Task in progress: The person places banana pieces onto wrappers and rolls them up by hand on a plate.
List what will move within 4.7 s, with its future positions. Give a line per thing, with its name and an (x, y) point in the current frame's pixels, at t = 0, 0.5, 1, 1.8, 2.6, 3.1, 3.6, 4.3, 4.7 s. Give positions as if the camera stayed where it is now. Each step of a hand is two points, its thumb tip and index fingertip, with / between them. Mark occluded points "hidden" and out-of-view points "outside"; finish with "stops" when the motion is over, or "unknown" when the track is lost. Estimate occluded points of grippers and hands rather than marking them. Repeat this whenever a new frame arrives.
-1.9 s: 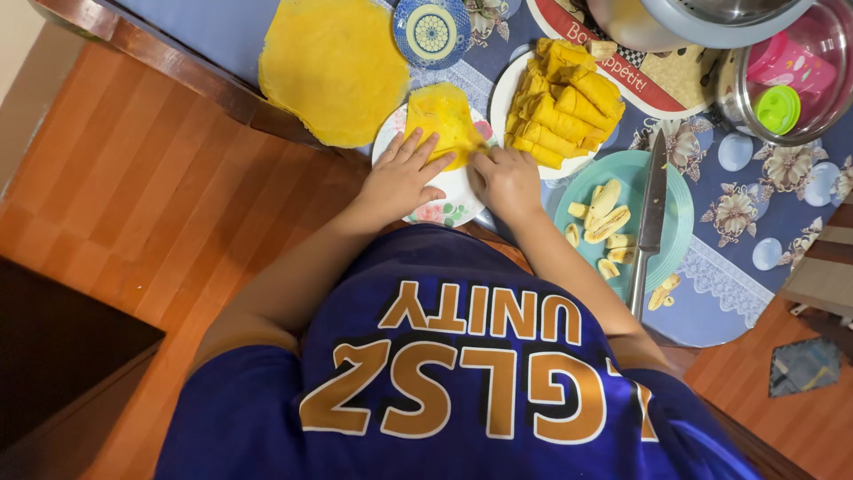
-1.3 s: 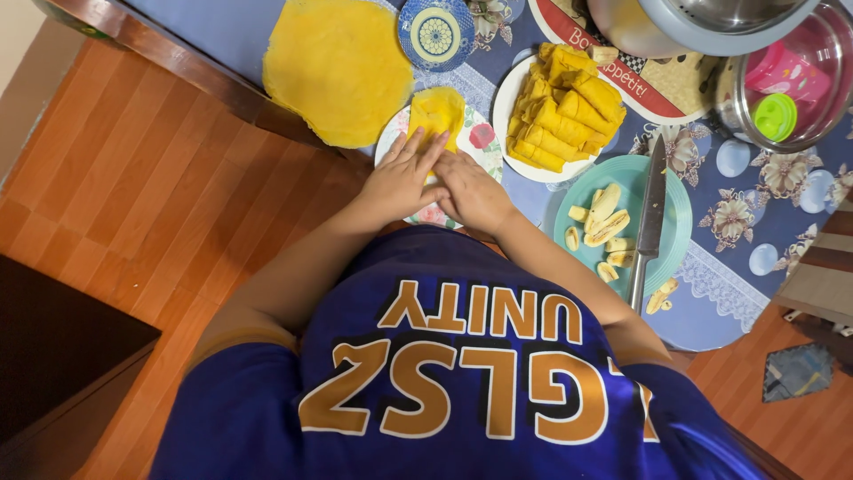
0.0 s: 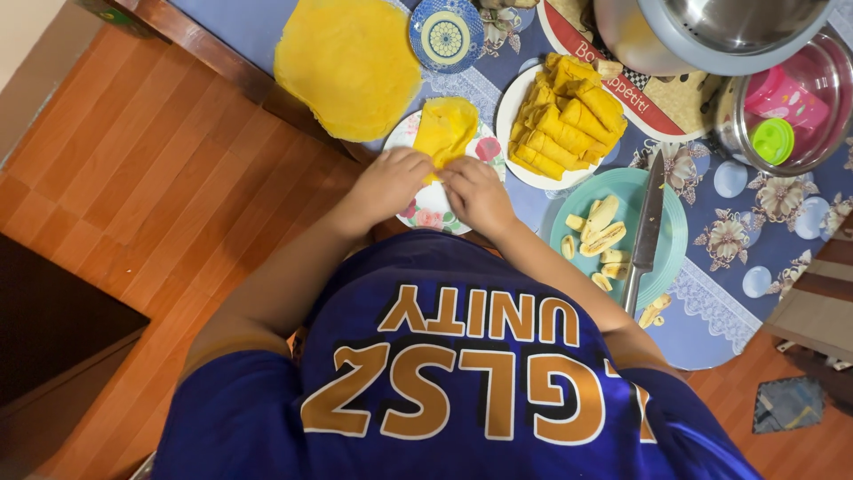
left hand: (422, 184)/(430, 170) (447, 190)/(448, 153) (445, 190)/(445, 162) (420, 183)/(435, 163) (430, 185)/(443, 167) (435, 175)/(439, 167) (436, 168)/(435, 158) (439, 169)/(452, 155) (437, 171)/(454, 153)
right hand: (446, 186)/(440, 176) (468, 116)/(473, 128) (482, 110)/(486, 107) (452, 178)/(456, 165) (447, 176)/(455, 169) (449, 184)/(448, 168) (457, 171)/(461, 155) (457, 159)/(467, 154) (467, 137)/(476, 135)

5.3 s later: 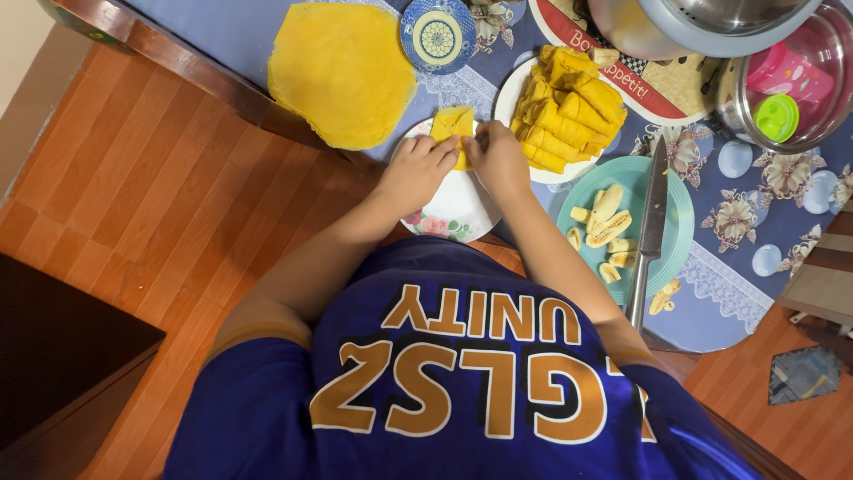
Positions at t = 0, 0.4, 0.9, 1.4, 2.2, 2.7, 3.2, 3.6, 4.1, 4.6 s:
yellow wrapper rolled around banana: (453, 132) (451, 131) (449, 130) (447, 143) (449, 154) (447, 152) (449, 155) (457, 151) (473, 18) (482, 0)
left hand: (438, 168)/(452, 150) (438, 170)/(456, 150) (439, 167)/(454, 149) (438, 178)/(440, 162) (432, 173)/(436, 163) (436, 174)/(435, 159) (432, 183)/(441, 171) (447, 156)/(448, 142) (469, 18)/outside (479, 4)/outside
right hand: (468, 141)/(482, 135) (461, 137)/(472, 130) (460, 159)/(461, 134) (455, 181)/(458, 156) (464, 180)/(461, 163) (456, 164)/(461, 152) (460, 183)/(456, 168) (461, 166)/(459, 146) (479, 24)/(478, 2) (487, 9)/outside

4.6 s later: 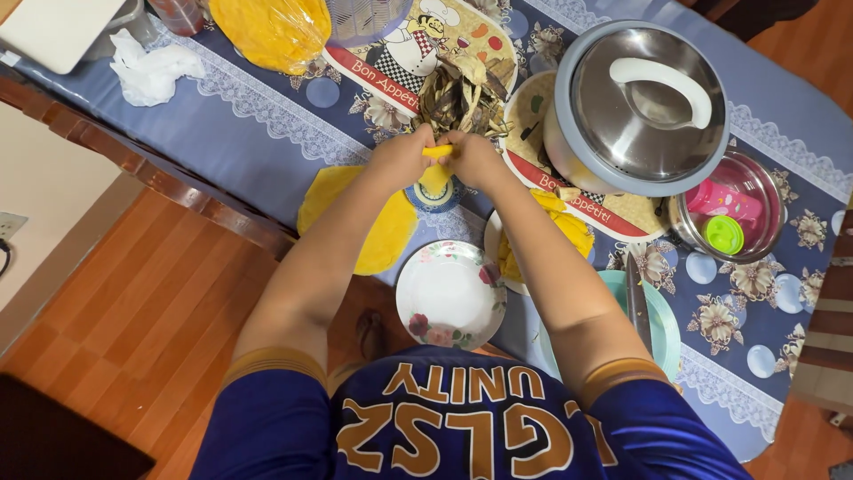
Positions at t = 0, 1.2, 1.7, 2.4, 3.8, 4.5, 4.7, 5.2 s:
yellow wrapper rolled around banana: (437, 157) (442, 172) (440, 177) (437, 183) (430, 267) (432, 271) (432, 273) (430, 266)
left hand: (434, 160)/(426, 147) (433, 176)/(429, 162) (433, 184)/(430, 167) (432, 186)/(426, 169) (413, 299)/(423, 289) (420, 284)/(421, 277) (419, 276)/(420, 272) (418, 287)/(422, 269)
right hand: (442, 162)/(442, 148) (449, 178)/(447, 164) (449, 182)/(445, 169) (450, 184)/(446, 170) (438, 300)/(436, 280) (437, 294)/(438, 275) (438, 287)/(441, 272) (432, 290)/(433, 271)

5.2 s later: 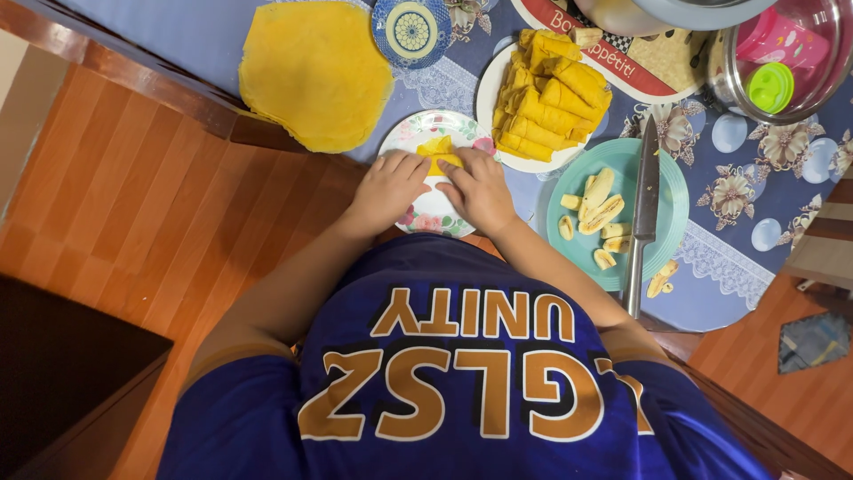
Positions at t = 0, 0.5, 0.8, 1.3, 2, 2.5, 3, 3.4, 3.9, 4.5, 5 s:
left hand: (424, 183)/(428, 162) (420, 184)/(427, 166) (421, 182)/(428, 165) (427, 161)/(424, 160) (429, 180)/(431, 162) (429, 177)/(431, 161) (428, 176)/(430, 161) (426, 174)/(429, 158) (434, 165)/(450, 136) (430, 171)/(438, 148) (429, 166)/(433, 151)
right hand: (440, 187)/(442, 164) (453, 168)/(458, 151) (446, 174)/(450, 151) (450, 168)/(445, 152) (446, 168)/(442, 146) (452, 173)/(437, 153) (449, 175)/(439, 151) (448, 172)/(436, 148) (460, 170)/(462, 143) (459, 179)/(463, 152) (457, 180)/(462, 162)

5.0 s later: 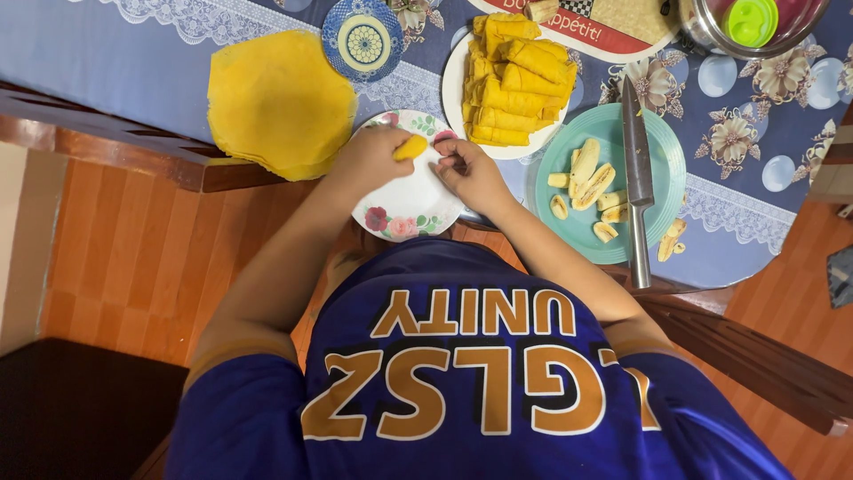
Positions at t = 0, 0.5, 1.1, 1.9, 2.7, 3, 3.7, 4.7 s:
yellow wrapper rolled around banana: (409, 148) (422, 131) (452, 79) (431, 68) stops
round yellow wrapper: (281, 104) (281, 104) (281, 104) (302, 82) (394, 125) (427, 135) (439, 127) (410, 132)
left hand: (406, 162)/(407, 147) (419, 124)/(425, 118) (460, 70)/(438, 54) (339, 122)/(324, 109) (380, 171)/(384, 164) (403, 200)/(411, 190) (417, 185)/(414, 147) (425, 194)/(422, 181)
right hand: (436, 171)/(439, 152) (433, 174)/(432, 143) (454, 161)/(451, 147) (392, 155)/(406, 141) (472, 153)/(459, 142) (462, 199)/(446, 185) (463, 165)/(462, 158) (470, 197)/(456, 182)

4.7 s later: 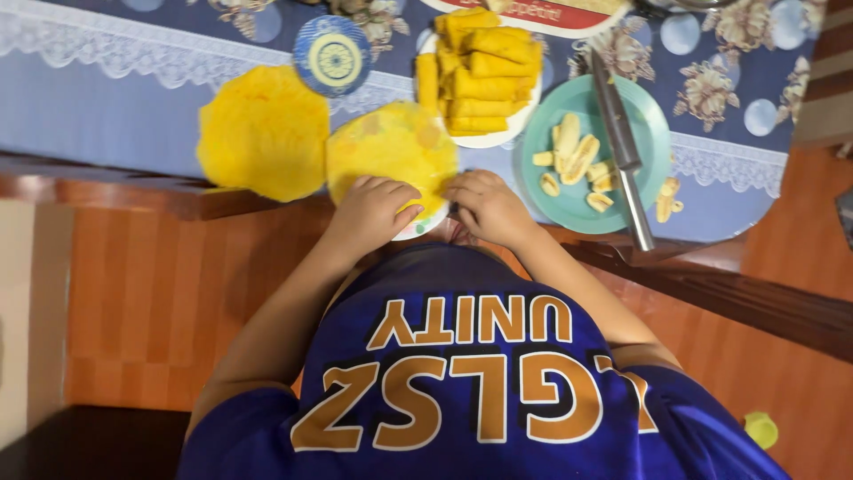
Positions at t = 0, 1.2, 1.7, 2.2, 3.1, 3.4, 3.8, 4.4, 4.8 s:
round yellow wrapper: (392, 157) (380, 173) (380, 173) (380, 173) (350, 165) (339, 173) (337, 171) (369, 169) (384, 172)
long peeled banana piece: (580, 159) (572, 171) (480, 182) (398, 197) (367, 200) (363, 208) hidden hidden hidden
left hand: (419, 211)/(414, 199) (545, 191)/(555, 156) (461, 186)/(455, 161) (400, 203)/(390, 185) (377, 204)/(372, 201) (386, 217)/(377, 207) (379, 198)/(376, 201) (398, 196)/(390, 192) (394, 189)/(374, 176)
right hand: (464, 208)/(448, 195) (557, 208)/(554, 201) (486, 199)/(479, 177) (423, 204)/(414, 180) (415, 208)/(414, 191) (410, 205)/(411, 194) (397, 209)/(387, 198) (411, 192)/(408, 180) (417, 199)/(399, 186)

